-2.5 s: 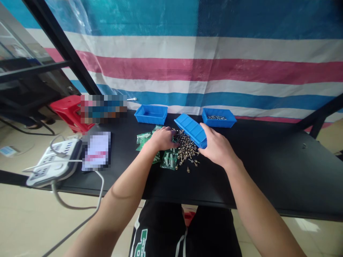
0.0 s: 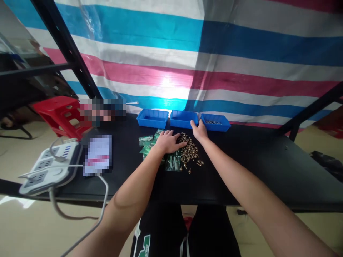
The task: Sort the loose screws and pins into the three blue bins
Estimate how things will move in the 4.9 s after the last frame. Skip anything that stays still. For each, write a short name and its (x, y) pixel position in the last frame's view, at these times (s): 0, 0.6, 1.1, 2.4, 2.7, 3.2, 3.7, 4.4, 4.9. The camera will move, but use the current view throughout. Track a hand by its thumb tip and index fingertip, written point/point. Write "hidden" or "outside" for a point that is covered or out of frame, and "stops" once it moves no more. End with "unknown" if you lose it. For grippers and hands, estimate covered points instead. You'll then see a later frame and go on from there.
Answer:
blue plastic bin: (215, 123) (215, 123) (215, 123) (217, 127) (217, 128) (221, 122) (207, 118) (191, 126) (185, 127)
pile of silver screws: (213, 122) (213, 122) (213, 122) (215, 127) (215, 128) (219, 123) (203, 122) (186, 130) (180, 139)
bunch of green plastic packets: (161, 153) (163, 152) (171, 152) stops
left hand: (187, 144)/(180, 134) (191, 149)/(187, 136) (166, 126)/(165, 120) (168, 127)/(168, 124) (170, 129)/(170, 126) (173, 131)/(172, 127) (171, 125)/(169, 123) unknown

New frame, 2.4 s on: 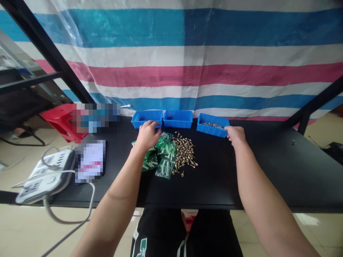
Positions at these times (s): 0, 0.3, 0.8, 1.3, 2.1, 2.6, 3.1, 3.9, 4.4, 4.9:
blue plastic bin: (213, 126) (212, 127) (215, 120) (195, 119) (177, 129) (170, 130) (171, 129) (211, 108) (212, 123) (213, 124)
pile of silver screws: (213, 125) (212, 126) (215, 121) (195, 121) (178, 131) (171, 141) (174, 145) stops
right hand: (225, 129)/(226, 131) (223, 129)/(225, 130) (226, 124)/(227, 123) (208, 126)/(209, 117) (187, 141)/(193, 121) (184, 145)/(183, 126) (188, 142)/(185, 125) (219, 118)/(225, 113) (226, 122)/(227, 124) (225, 121)/(229, 121)

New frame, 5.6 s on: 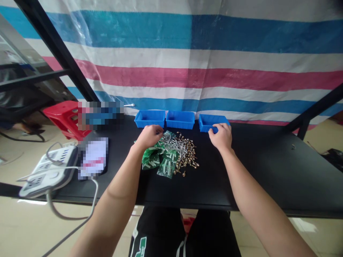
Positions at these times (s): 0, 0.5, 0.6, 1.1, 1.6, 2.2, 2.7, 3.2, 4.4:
pile of brass pins: (186, 154) (186, 154) (186, 154) (186, 154) (186, 154) (184, 162) (184, 162) (191, 166) (192, 164)
pile of silver screws: (176, 145) (176, 145) (176, 145) (176, 145) (176, 145) (175, 146) (175, 144) (182, 142) (183, 137)
bunch of green plastic packets: (161, 157) (161, 157) (161, 157) (161, 157) (161, 157) (160, 158) (163, 157) (178, 155) (177, 153)
left hand: (161, 134)/(164, 133) (161, 131)/(162, 126) (160, 130)/(160, 122) (163, 131)/(158, 120) (160, 130)/(158, 121) (169, 133)/(167, 127) (168, 161)/(161, 138) (188, 159)/(181, 137) (182, 144)/(178, 135)
right hand: (212, 129)/(212, 126) (205, 131)/(206, 124) (205, 132)/(206, 124) (203, 133)/(205, 125) (195, 136)/(195, 128) (174, 163)/(175, 135) (174, 154)/(176, 134) (180, 149)/(180, 132) (183, 139)/(182, 136)

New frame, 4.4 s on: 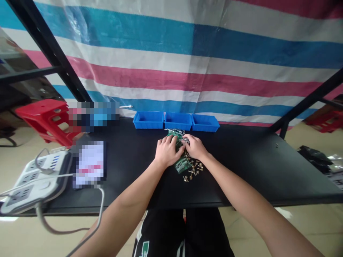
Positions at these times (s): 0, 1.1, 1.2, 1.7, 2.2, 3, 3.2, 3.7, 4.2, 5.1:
pile of brass pins: (194, 165) (191, 163) (192, 162) (193, 154) (193, 154) (193, 154) (193, 154) (193, 154) (193, 154) (195, 162)
left hand: (184, 146)/(178, 137) (176, 145)/(173, 135) (175, 145)/(173, 135) (167, 139)/(167, 136) (176, 145)/(177, 137) (180, 147)/(179, 143) (179, 147)/(178, 144) (178, 147)/(177, 143) (177, 146)/(178, 144) (175, 146)/(173, 145)
right hand: (183, 141)/(182, 138) (174, 138)/(178, 128) (177, 136)/(180, 129) (205, 125)/(202, 130) (202, 128)/(200, 130) (198, 131)/(195, 134) (197, 132)/(195, 135) (197, 133)/(194, 134) (197, 133)/(194, 135) (181, 139)/(183, 130)

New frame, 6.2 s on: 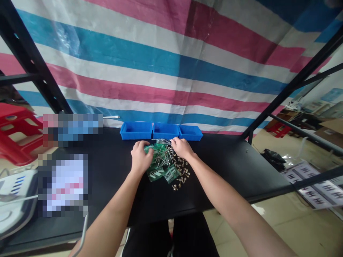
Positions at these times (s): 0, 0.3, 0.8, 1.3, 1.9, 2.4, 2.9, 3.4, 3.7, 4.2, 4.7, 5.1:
left hand: (150, 149)/(150, 145) (146, 143)/(146, 140) (149, 143)/(152, 143) (155, 149)/(154, 143) (164, 155)/(162, 145) (155, 146)/(150, 139) (146, 142)/(139, 139) (152, 147)/(147, 141) (160, 150)/(154, 143) (158, 149)/(154, 142) (141, 142)/(142, 144) (145, 142)/(142, 140)
right hand: (172, 140)/(173, 143) (152, 141)/(154, 142) (150, 148)/(150, 146) (186, 153)/(184, 148) (185, 153)/(184, 149) (183, 156)/(182, 149) (184, 155)/(183, 148) (181, 157)/(182, 149) (177, 159)/(180, 148) (185, 153)/(185, 148) (184, 154)/(185, 149) (195, 151)/(192, 150)

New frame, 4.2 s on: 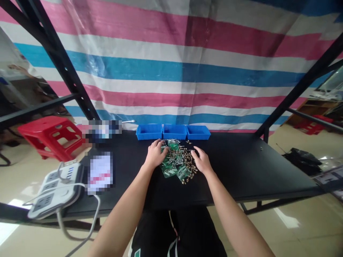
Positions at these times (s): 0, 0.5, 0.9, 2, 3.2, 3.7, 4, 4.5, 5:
left hand: (167, 147)/(164, 141) (153, 141)/(154, 144) (156, 141)/(154, 140) (162, 142)/(158, 139) (164, 141)/(164, 139) (164, 142)/(166, 140) (167, 140)/(169, 140) (169, 141)/(171, 140) (180, 142)/(178, 140)
right hand: (192, 151)/(193, 147) (191, 152)/(192, 147) (201, 148)/(199, 147) (195, 150)/(196, 151) (194, 142)/(192, 140) (183, 143)/(181, 142) (179, 142)/(178, 138) (180, 143)/(178, 139) (199, 147)/(197, 145)

